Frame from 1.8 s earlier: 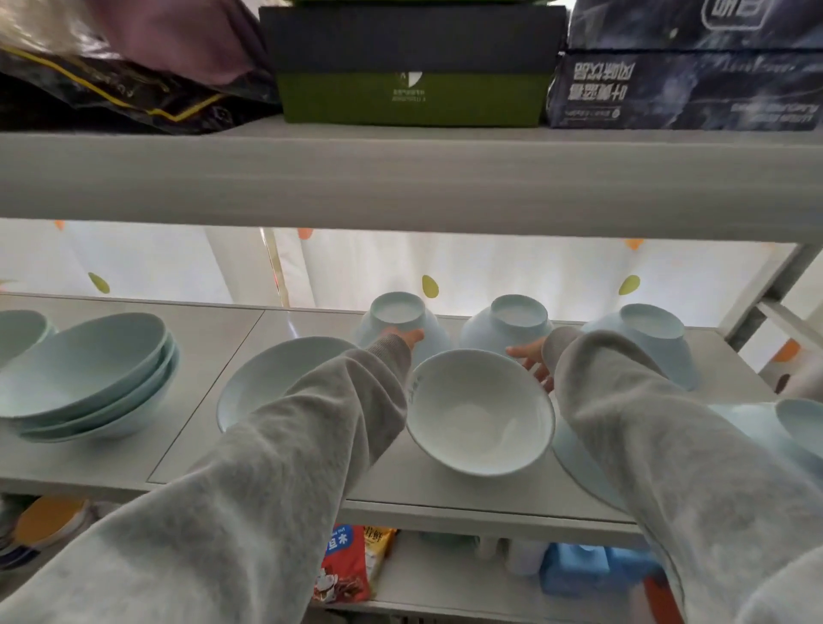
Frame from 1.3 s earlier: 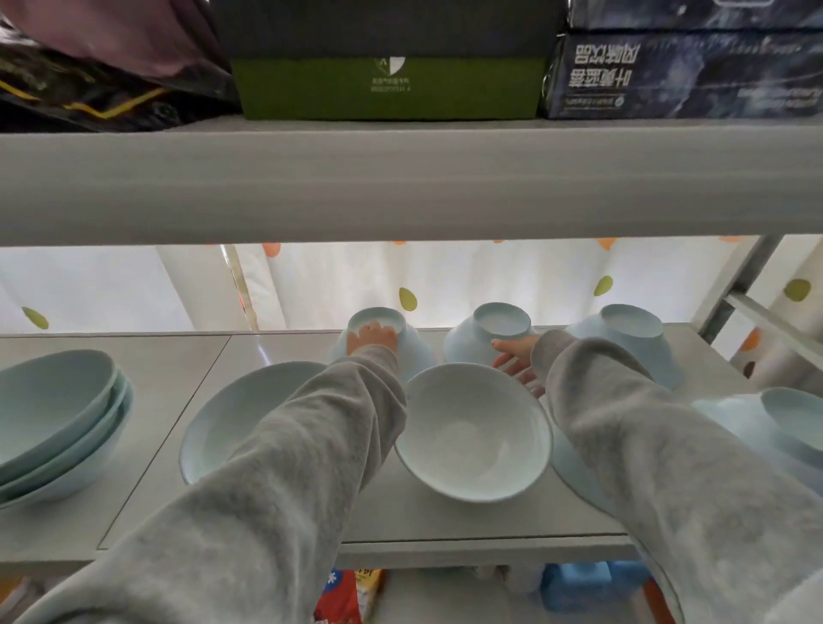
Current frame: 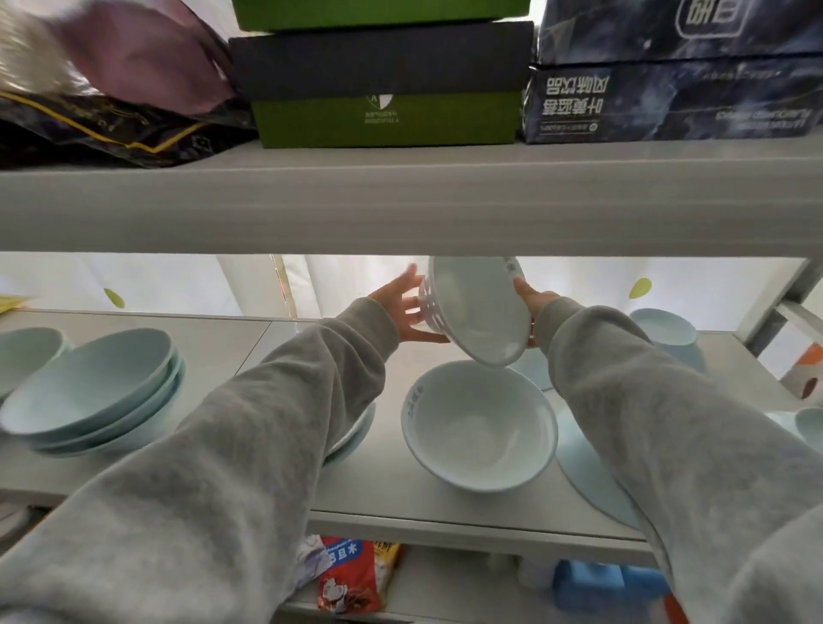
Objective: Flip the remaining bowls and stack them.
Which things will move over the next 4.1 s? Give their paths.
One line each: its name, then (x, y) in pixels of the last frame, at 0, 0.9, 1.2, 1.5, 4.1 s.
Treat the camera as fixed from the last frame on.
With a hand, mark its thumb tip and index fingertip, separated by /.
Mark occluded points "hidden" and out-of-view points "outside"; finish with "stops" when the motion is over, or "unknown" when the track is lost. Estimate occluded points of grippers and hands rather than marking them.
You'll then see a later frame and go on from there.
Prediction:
pale blue bowl: (473, 309) (484, 409) (476, 412) (493, 405) (493, 405)
pale blue bowl: (534, 367) (534, 367) (534, 367) (534, 367) (578, 339)
left hand: (424, 269)/(440, 288) (449, 350)/(418, 395) (445, 348)/(403, 388) (531, 320)/(496, 299) (542, 343)/(530, 337)
right hand: (508, 265)/(512, 309) (507, 338)/(539, 376) (513, 332)/(537, 377) (593, 325)/(605, 364) (652, 372)/(664, 392)

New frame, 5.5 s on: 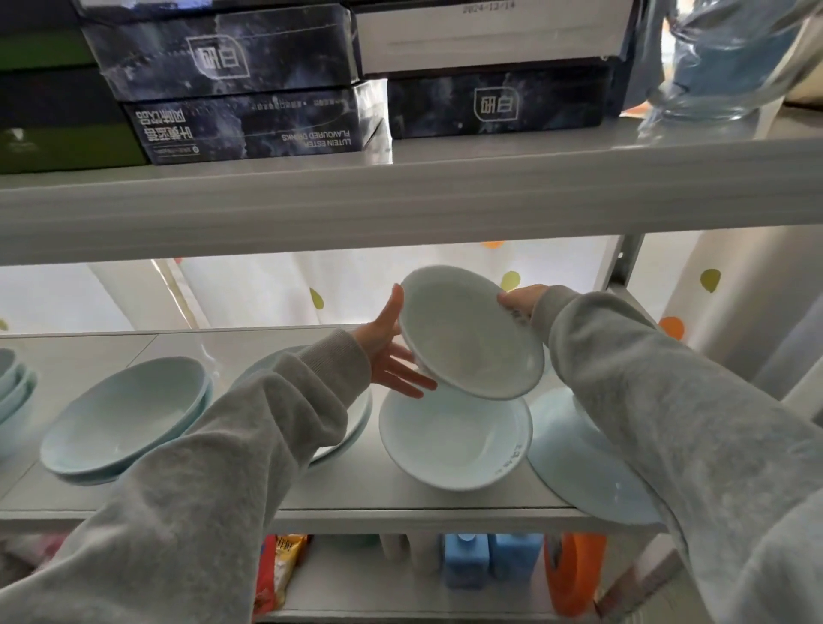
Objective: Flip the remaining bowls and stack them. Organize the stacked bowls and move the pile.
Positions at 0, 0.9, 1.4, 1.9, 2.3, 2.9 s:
pale blue bowl: (471, 332) (474, 402) stops
pale blue bowl: (585, 463) (585, 463) (616, 458) (590, 422) (598, 389) (605, 434)
left hand: (408, 275)/(431, 333) (457, 368)/(442, 349) (652, 463)/(633, 380) (623, 410)/(605, 345) (614, 339)/(587, 342) (570, 343)/(573, 356)
right hand: (492, 297)/(505, 313) (529, 337)/(533, 345) (630, 370)/(648, 397) (684, 359)/(664, 375) (715, 308)/(663, 317) (625, 336)/(654, 363)

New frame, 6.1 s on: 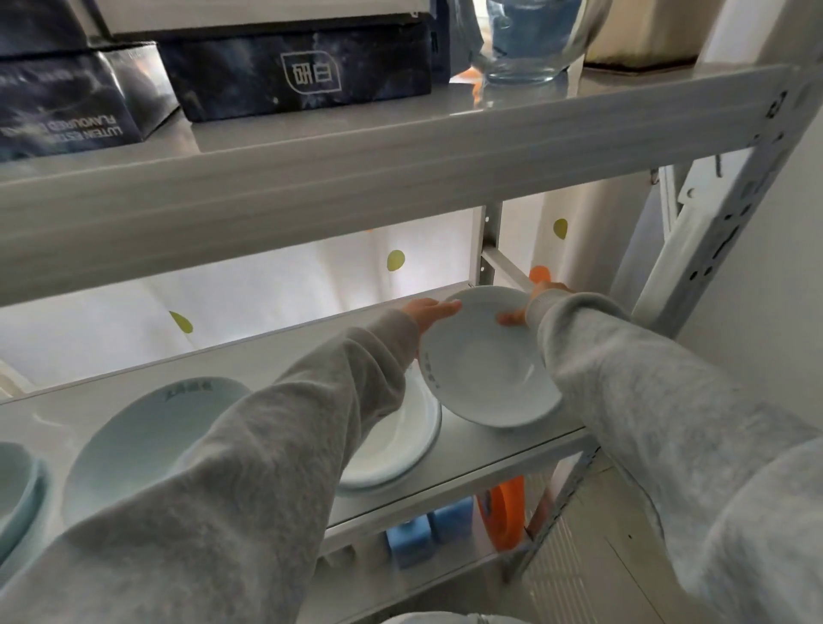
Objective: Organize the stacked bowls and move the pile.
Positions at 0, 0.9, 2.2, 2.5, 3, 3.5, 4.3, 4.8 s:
pale blue bowl: (148, 437) (148, 437) (148, 437) (148, 437) (148, 437) (148, 437) (167, 467) (225, 408)
pale blue bowl: hidden hidden hidden hidden (195, 567) (195, 567) (141, 579) (196, 493)
pale blue bowl: (392, 431) (373, 409) (372, 411) (376, 416) (437, 393) (483, 376) (511, 359) (511, 359)
pale blue bowl: (399, 479) (382, 479) (389, 480) (397, 486) (454, 461) (501, 441) (507, 419) (507, 419)
pale blue bowl: (491, 356) (474, 359) (450, 301) (435, 289) stops
pale blue bowl: hidden (495, 418) (451, 348) (437, 332) (429, 325) stops
left hand: (458, 305)/(457, 322) (352, 374)/(329, 347) (335, 386)/(313, 367) (330, 384)/(298, 386) (405, 403)/(386, 407) (453, 380)/(430, 399) (119, 475)/(70, 491) (196, 410)/(158, 428)
right hand: (508, 317)/(533, 292) (461, 313)/(467, 314) (479, 325)/(488, 328) (462, 298)/(473, 306) (487, 349)/(489, 386) (571, 338)/(554, 386) (217, 409)/(248, 450) (276, 371)/(276, 411)

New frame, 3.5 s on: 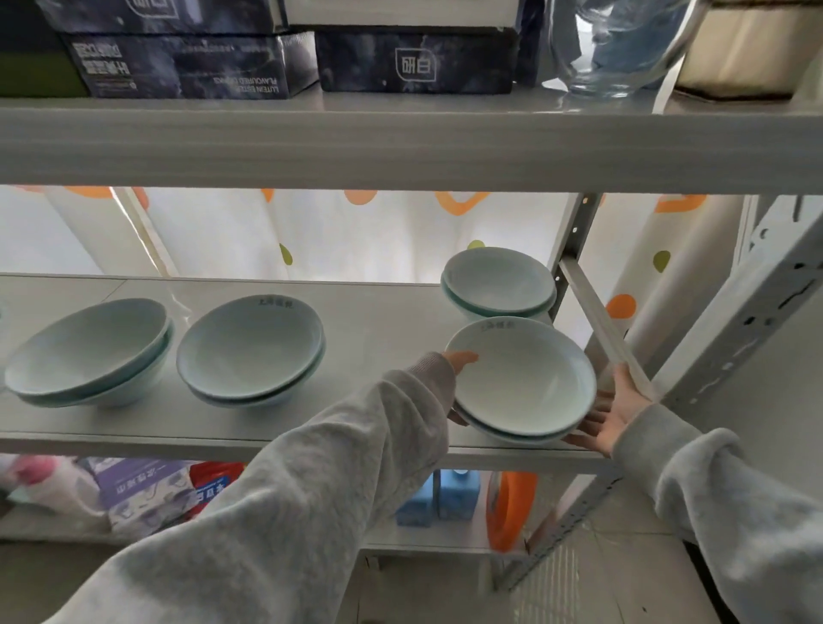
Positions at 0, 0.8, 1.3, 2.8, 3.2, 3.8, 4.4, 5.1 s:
pale blue bowl: (251, 346) (251, 347) (297, 322) (375, 285) stops
pale blue bowl: (257, 403) (216, 404) (267, 370) (344, 318) stops
pale blue bowl: (521, 376) (556, 370) stops
pale blue bowl: (517, 439) (542, 419) stops
stack of two pale blue bowls: (90, 352) (90, 352) (90, 352) (113, 353) (176, 362) (352, 378) (366, 371) (366, 371)
left hand: (482, 360)/(460, 373) (216, 344)/(184, 345) (276, 317)/(248, 323) (80, 312)/(67, 328) (138, 311)/(129, 326) (309, 330)/(301, 348) (281, 326)/(282, 355) outside
right hand: (609, 357)/(581, 401) (289, 313)/(303, 358) (339, 301)/(331, 337) (111, 316)/(135, 360) (191, 322)/(177, 370) (390, 352)/(381, 382) (341, 404)/(347, 429) (10, 319)/(46, 352)

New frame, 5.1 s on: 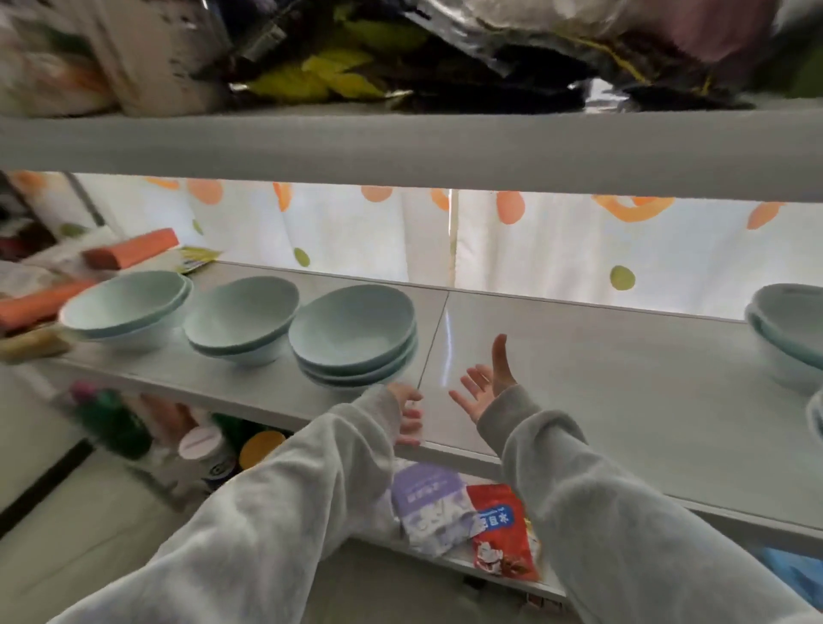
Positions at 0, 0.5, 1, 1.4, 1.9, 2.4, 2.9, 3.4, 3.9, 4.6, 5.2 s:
stack of three pale blue bowls: (354, 335) (357, 341) (466, 329) (621, 328) (652, 333) (670, 314) stops
stack of two pale blue bowls: (240, 319) (240, 319) (240, 319) (240, 319) (240, 319) (240, 319) (240, 319) (240, 319) (234, 318) (476, 354) (693, 420)
left hand: (426, 399)/(432, 409) (272, 325)/(309, 354) (404, 286)/(432, 326) (571, 281)/(600, 316) (609, 277)/(613, 318) (473, 289)/(478, 323) (302, 351)/(308, 361) (168, 333)/(179, 337) (188, 312)/(197, 321) (433, 332)/(440, 340) (641, 385)/(634, 390)
right hand: (494, 335)/(471, 367) (400, 309)/(388, 345) (532, 294)/(501, 331) (720, 279)/(662, 333) (769, 275)/(704, 332) (725, 339)/(675, 366) (471, 311)/(449, 344) (288, 285)/(298, 326) (267, 285)/(272, 323) (536, 322)/(526, 375) (818, 427)/(756, 463)

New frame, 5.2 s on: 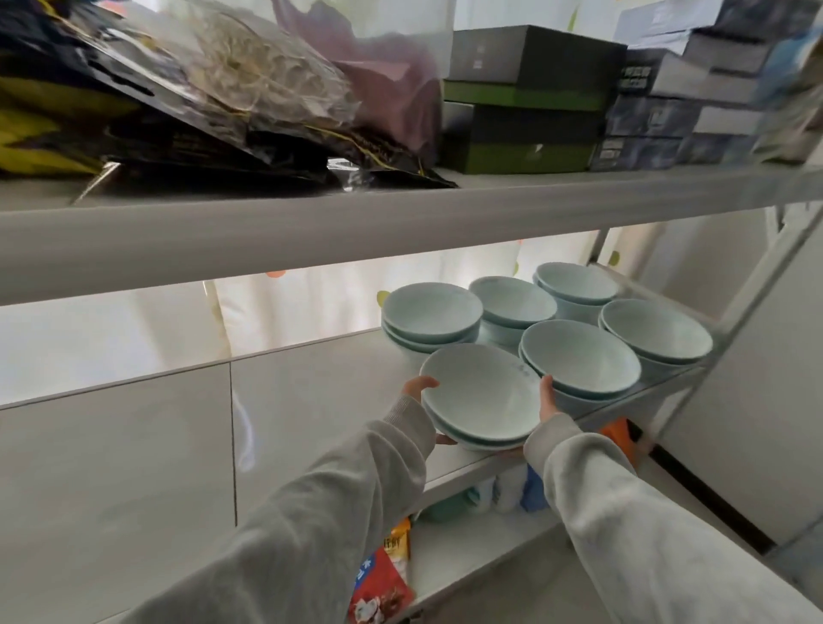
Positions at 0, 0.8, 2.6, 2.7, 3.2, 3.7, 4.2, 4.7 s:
stack of two pale blue bowls: hidden hidden outside outside outside (291, 403) (357, 424) (368, 423)
left hand: (446, 387)/(440, 391) (441, 372)/(431, 376) outside outside outside (223, 465)/(231, 434) (308, 479)/(298, 448) (312, 446)/(299, 448)
right hand: (539, 369)/(519, 406) (548, 360)/(511, 382) outside outside (10, 397)/(5, 439) (363, 364)/(337, 392) (434, 386)/(406, 417) (431, 391)/(412, 425)

